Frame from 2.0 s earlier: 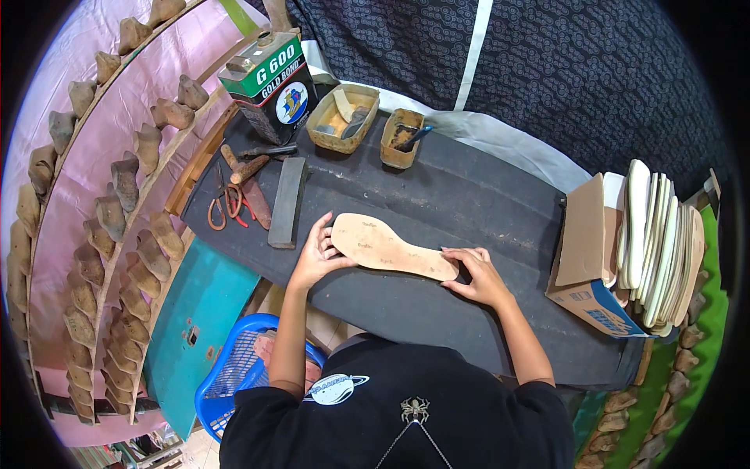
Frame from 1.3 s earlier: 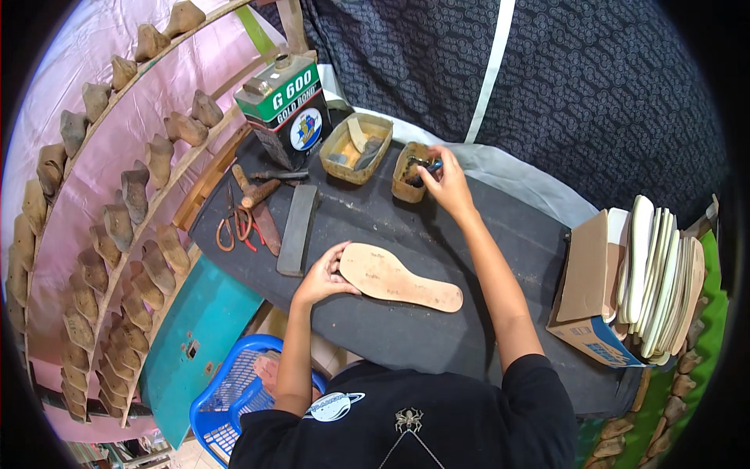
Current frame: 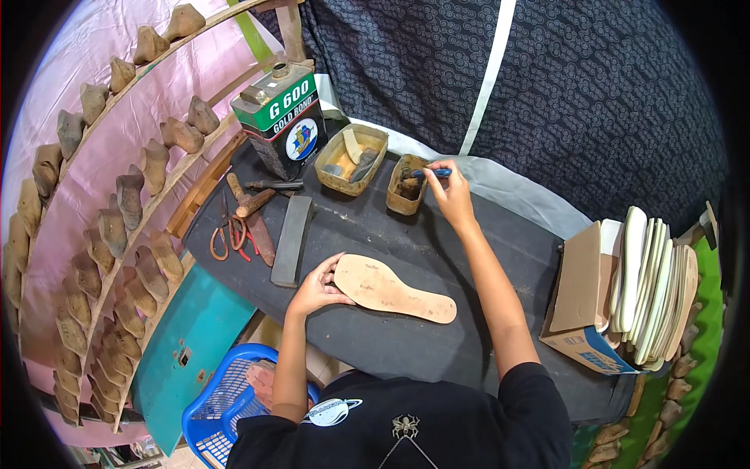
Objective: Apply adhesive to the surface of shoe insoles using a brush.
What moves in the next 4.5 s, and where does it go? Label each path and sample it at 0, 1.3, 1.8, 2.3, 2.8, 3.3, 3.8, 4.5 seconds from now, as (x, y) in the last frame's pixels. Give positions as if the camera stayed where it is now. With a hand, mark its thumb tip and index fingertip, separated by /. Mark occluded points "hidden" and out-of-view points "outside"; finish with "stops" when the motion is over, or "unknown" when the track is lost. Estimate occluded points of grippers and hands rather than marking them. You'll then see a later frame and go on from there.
tan shoe insole: (393, 293) (385, 292) (384, 293) (383, 280) (388, 285) (390, 286) (387, 283) (387, 292)
blue-handled glue brush: (427, 174) (366, 271) (367, 273) (377, 295) (385, 310) (381, 314) (388, 305) (381, 280)
left hand: (352, 299)/(346, 254) (339, 261)/(345, 255) stops
right hand: (427, 171)/(436, 169) (366, 272)/(372, 264) (366, 277)/(373, 269) (374, 304)/(383, 296) (380, 317)/(387, 310) (380, 320)/(383, 316) (386, 307)/(394, 304) (383, 282)/(391, 275)

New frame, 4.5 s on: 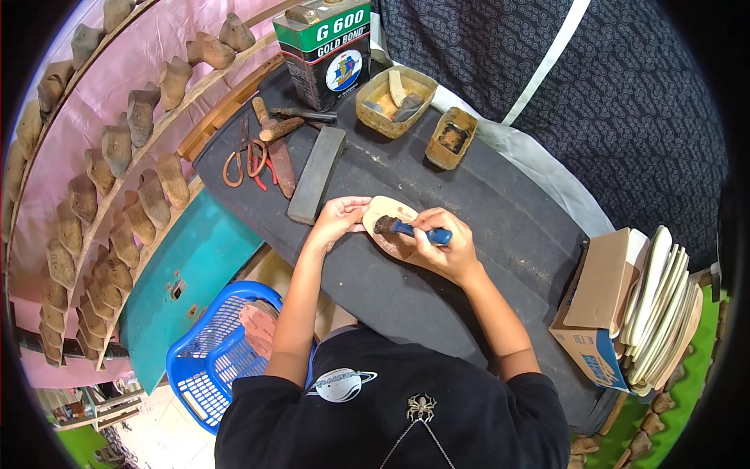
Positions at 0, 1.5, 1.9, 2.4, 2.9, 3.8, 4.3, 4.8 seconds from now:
tan shoe insole: (408, 246) (415, 247) (417, 246) (419, 247) (419, 250) (418, 249) (417, 251) (424, 230)
blue-handled glue brush: (412, 231) (446, 236) (428, 206) (458, 214) (458, 218) (455, 195) (454, 216) (478, 134)
left hand: (365, 207)/(371, 201) (367, 208)/(370, 201) (368, 209)/(371, 200) (369, 210)/(371, 202) (369, 210)/(372, 203) (368, 211)/(371, 203) (368, 211)/(371, 204) (387, 178)/(389, 175)
right hand: (415, 234)/(426, 228) (453, 231)/(465, 231) (437, 200)/(447, 198) (464, 200)/(471, 203) (466, 200)/(475, 204) (467, 175)/(473, 179) (462, 196)/(470, 200) (484, 128)/(491, 133)

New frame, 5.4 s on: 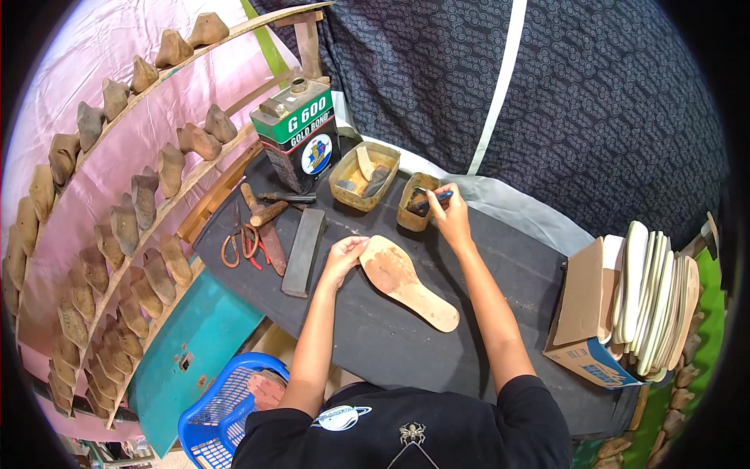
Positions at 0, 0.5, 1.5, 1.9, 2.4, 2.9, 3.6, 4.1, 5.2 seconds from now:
blue-handled glue brush: (431, 200) (443, 250) (434, 313) (435, 308) (428, 300) (424, 291) (433, 291) (432, 279) (463, 278)
right hand: (430, 194)/(439, 196) (456, 240)/(465, 242) (435, 307)/(441, 309) (434, 303)/(444, 305) (429, 297)/(439, 298) (430, 288)/(440, 289) (436, 289)/(444, 287) (441, 274)/(447, 275) (467, 258)/(474, 264)

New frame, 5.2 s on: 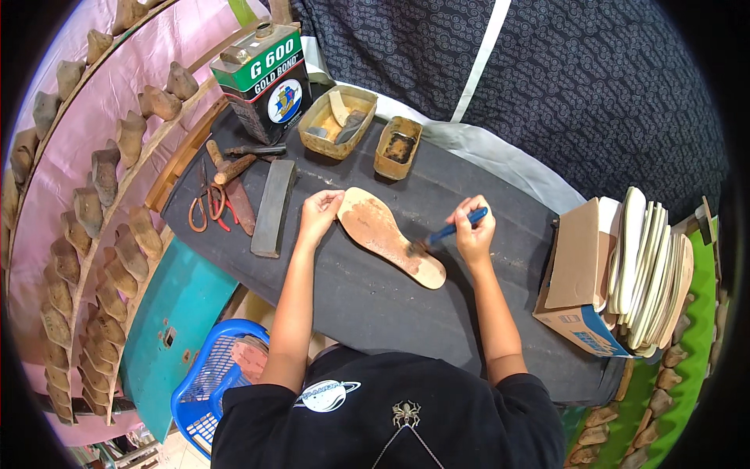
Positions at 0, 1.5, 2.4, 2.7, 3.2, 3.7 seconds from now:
blue-handled glue brush: (448, 231) (448, 245) (472, 259) (458, 246) (471, 255) (465, 270)
right hand: (453, 210)/(460, 216) (447, 226)/(459, 231) (478, 235)/(487, 247) (466, 224)/(475, 237) (490, 235)/(492, 248) (480, 255)/(486, 266)

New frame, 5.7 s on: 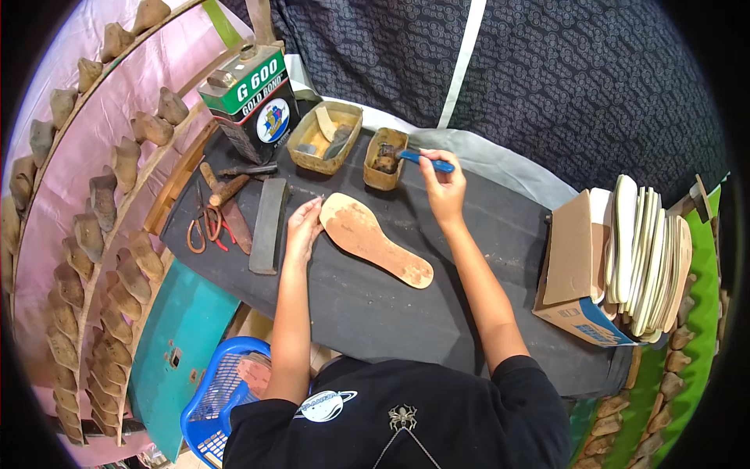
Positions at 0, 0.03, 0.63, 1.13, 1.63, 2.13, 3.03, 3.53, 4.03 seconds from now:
blue-handled glue brush: (417, 159) (413, 157) (397, 154) (404, 153) (419, 154) (443, 249) (444, 292) (441, 296) (458, 292)
right hand: (423, 163)/(429, 158) (417, 159)/(422, 154) (397, 153)/(404, 149) (404, 152)/(413, 147) (438, 150)/(441, 151) (452, 251)/(468, 244) (446, 300)/(461, 296) (446, 304)/(459, 300) (459, 298)/(474, 292)

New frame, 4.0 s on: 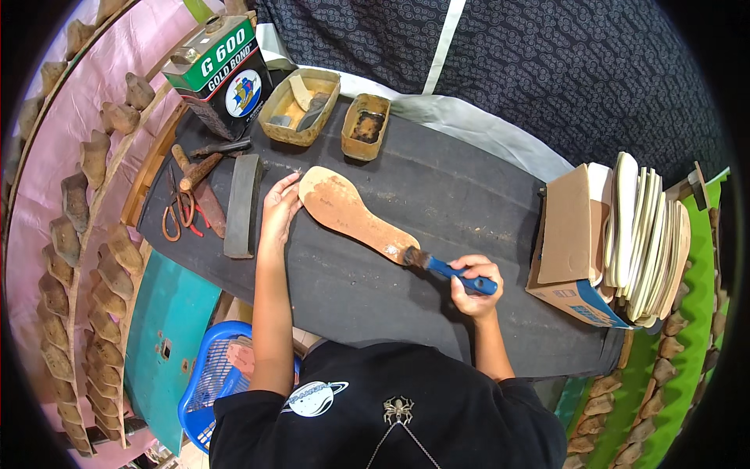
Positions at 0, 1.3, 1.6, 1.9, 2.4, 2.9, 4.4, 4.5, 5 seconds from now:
tan shoe insole: (355, 219) (354, 221) (354, 219) (354, 219) (355, 218) (354, 219) (354, 209) (350, 214) (303, 276)
blue-handled glue brush: (449, 272) (459, 267) (462, 261) (463, 260) (443, 237) (461, 244) (376, 133) stops
left hand: (296, 185)/(297, 176) (296, 186)/(298, 176) (296, 186)/(298, 176) (297, 186)/(298, 177) (297, 187)/(299, 176) (297, 186)/(297, 175) (292, 180)/(289, 167) (288, 182)/(283, 170) (232, 260)/(220, 240)
right hand: (451, 278)/(466, 273) (463, 267)/(477, 265) (469, 258)/(484, 257) (471, 257)/(486, 256) (452, 241)/(469, 237) (472, 236)/(485, 237) (417, 118)/(416, 110) (426, 117)/(422, 113) (289, 202)/(280, 201)

